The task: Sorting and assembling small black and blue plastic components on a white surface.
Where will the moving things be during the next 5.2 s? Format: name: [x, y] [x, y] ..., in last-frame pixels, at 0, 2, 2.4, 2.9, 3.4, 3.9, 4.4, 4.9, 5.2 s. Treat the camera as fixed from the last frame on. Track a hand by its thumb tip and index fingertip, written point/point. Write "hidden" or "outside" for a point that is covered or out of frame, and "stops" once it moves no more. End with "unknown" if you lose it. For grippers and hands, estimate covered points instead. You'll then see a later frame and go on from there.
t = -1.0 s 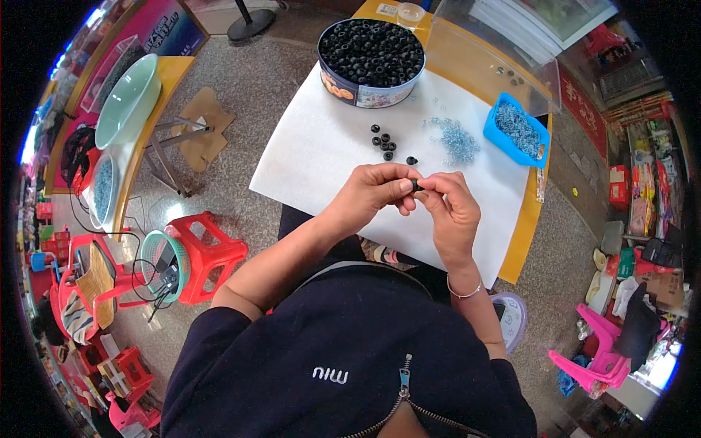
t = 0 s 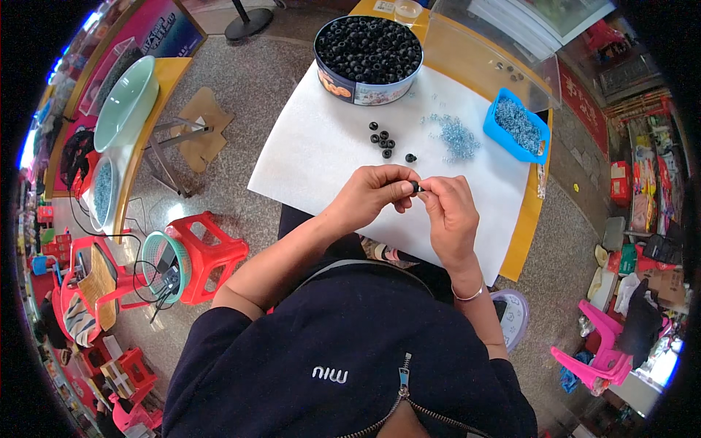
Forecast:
black plastic wheel: [414, 188] [414, 195] [417, 196] [418, 189] [414, 192] [416, 182] [516, 70] hidden hidden
left hand: [413, 185]/[420, 186] [410, 185]/[420, 194] [415, 187]/[425, 196] [410, 177]/[432, 186] [404, 176]/[424, 192] [403, 167]/[428, 182] [398, 163]/[417, 166] [393, 71]/[399, 52] [396, 75]/[397, 49]
right hand: [426, 191]/[426, 184] [416, 200]/[415, 187] [418, 199]/[418, 190] [436, 191]/[436, 183] [436, 192]/[434, 185] [429, 190]/[434, 176] [513, 79]/[514, 70] [472, 126]/[474, 114] [450, 177]/[450, 169]

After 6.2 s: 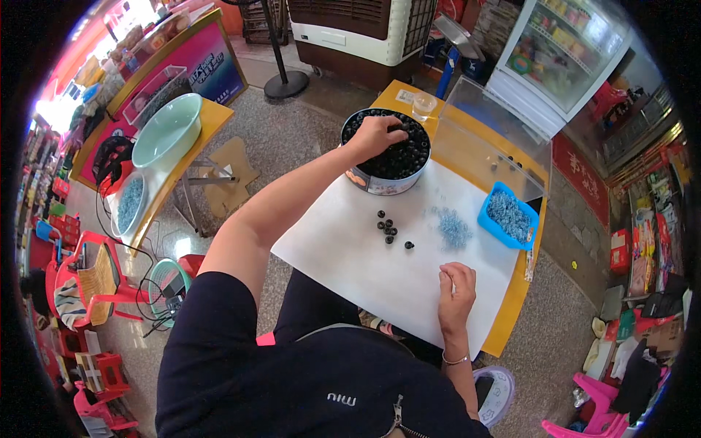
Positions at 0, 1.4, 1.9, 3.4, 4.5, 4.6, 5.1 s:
handful of black plastic parts: [394, 128] [396, 221] [388, 217] stops
black plastic wheel: hidden hidden hidden hidden [370, 236] [375, 246] [390, 265]
left hand: [407, 134]/[401, 124] [394, 229]/[404, 210] [381, 217]/[389, 202] [370, 233]/[370, 217] [366, 226]/[369, 217] [370, 235]/[375, 227] [386, 251]/[392, 246]
right hand: [446, 275]/[445, 270] [403, 243]/[410, 220] [399, 244]/[413, 216] [419, 238]/[421, 228] [421, 240]/[421, 235] [422, 241]/[422, 235] [399, 259]/[404, 253]

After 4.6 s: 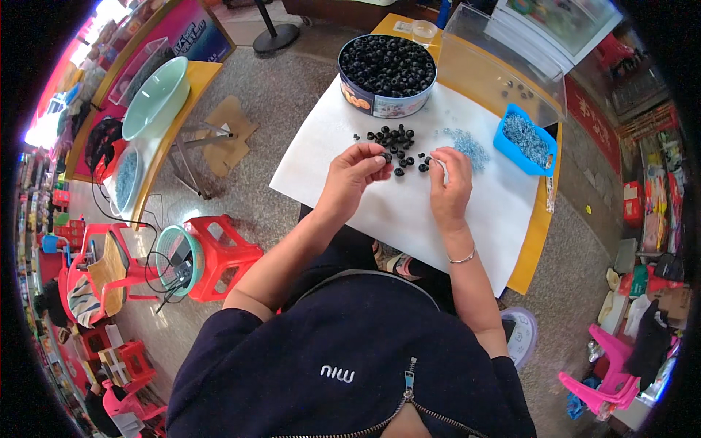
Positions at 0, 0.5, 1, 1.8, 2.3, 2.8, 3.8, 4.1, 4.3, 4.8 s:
black plastic wheel: [387, 157] [406, 173] [405, 192] [408, 183] stops
black plastic wheel: hidden hidden hidden [399, 172] [406, 170] [417, 194] [396, 177] [393, 177] hidden hidden
left hand: [379, 159]/[383, 150] [399, 174]/[404, 170] [406, 195]/[408, 190] [391, 175]/[397, 165] [406, 181]/[406, 167] [416, 201]/[418, 191] [393, 182]/[397, 172] [392, 182]/[395, 171] [394, 179]/[396, 168] [408, 181]/[408, 168]
right hand: [436, 163]/[435, 156] [414, 182]/[419, 175] [430, 191]/[432, 187] [431, 213]/[436, 200] [434, 202]/[438, 199] [423, 194]/[427, 201] [435, 196]/[439, 184] [430, 206]/[435, 192] [431, 197]/[435, 183] [425, 175]/[427, 163]

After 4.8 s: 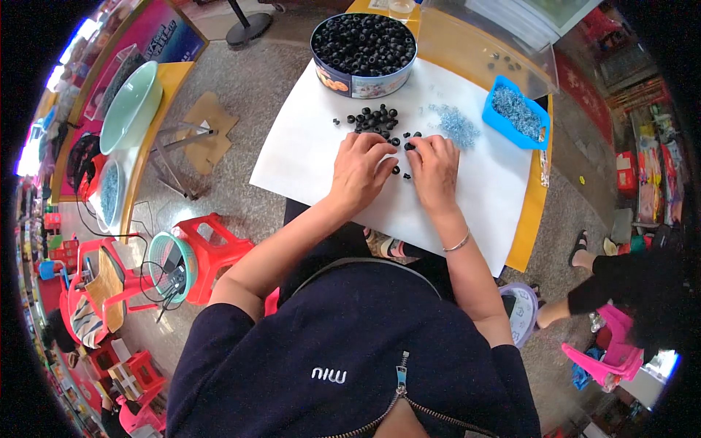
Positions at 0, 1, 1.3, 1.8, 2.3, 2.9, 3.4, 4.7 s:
black plastic wheel: hidden [405, 163] [403, 164] [406, 169] [429, 163] [433, 173] [415, 167] [428, 178]
left hand: [394, 162]/[392, 150] [402, 157]/[407, 158] [398, 157]/[404, 158] [401, 165]/[407, 165] [425, 158]/[432, 157] [426, 166]/[437, 165] [408, 161]/[421, 160] [420, 173]/[432, 172]
right hand: [411, 154]/[413, 142] [430, 170]/[434, 167] [445, 173]/[447, 164] [447, 148]/[447, 142] [456, 163]/[451, 155] [448, 171]/[448, 164] [449, 177]/[452, 167] [445, 181]/[443, 171]

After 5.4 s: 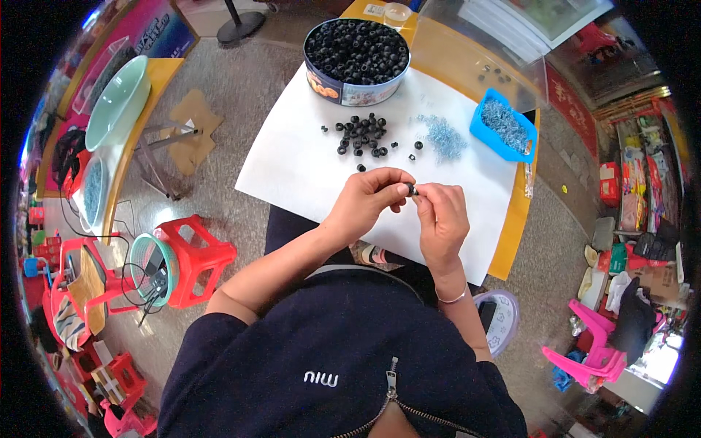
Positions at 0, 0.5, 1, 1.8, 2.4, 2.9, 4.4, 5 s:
black plastic wheel: [410, 189] [403, 192] [401, 196] [399, 207] [397, 215] hidden [407, 183] [398, 187]
left hand: [407, 188]/[411, 184] [399, 192]/[406, 188] [397, 194]/[405, 193] [396, 209]/[401, 213] [394, 210]/[400, 220] [398, 200]/[409, 206] [398, 175]/[406, 174] [390, 184]/[400, 178]
right hand: [421, 197]/[420, 190] [413, 199]/[416, 192] [408, 205]/[411, 196] [402, 217]/[406, 211] [404, 221]/[407, 216] [407, 213]/[410, 199] [411, 188]/[411, 173] [440, 172]/[441, 164]

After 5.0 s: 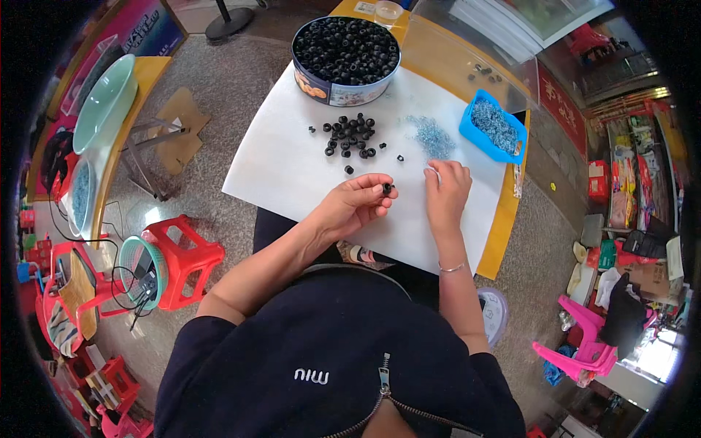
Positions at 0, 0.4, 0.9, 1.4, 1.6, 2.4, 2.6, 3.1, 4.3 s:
black plastic wheel: [387, 188] [386, 189] [401, 193] [396, 198] [392, 199] [386, 191] [389, 191] [389, 192] [389, 201]
left hand: [379, 185]/[389, 179] [378, 187]/[389, 182] [394, 189]/[403, 187] [391, 196]/[399, 192] [384, 194]/[393, 190] [378, 188]/[387, 184] [382, 189]/[390, 185] [381, 189]/[389, 185] [384, 196]/[392, 196]
right hand: [429, 173]/[431, 164] [432, 167]/[433, 163] [414, 194]/[411, 193] [403, 197]/[407, 195] [411, 193]/[416, 190] [403, 195]/[395, 184] [400, 195]/[394, 185] [400, 194]/[401, 190] [394, 204]/[398, 201]

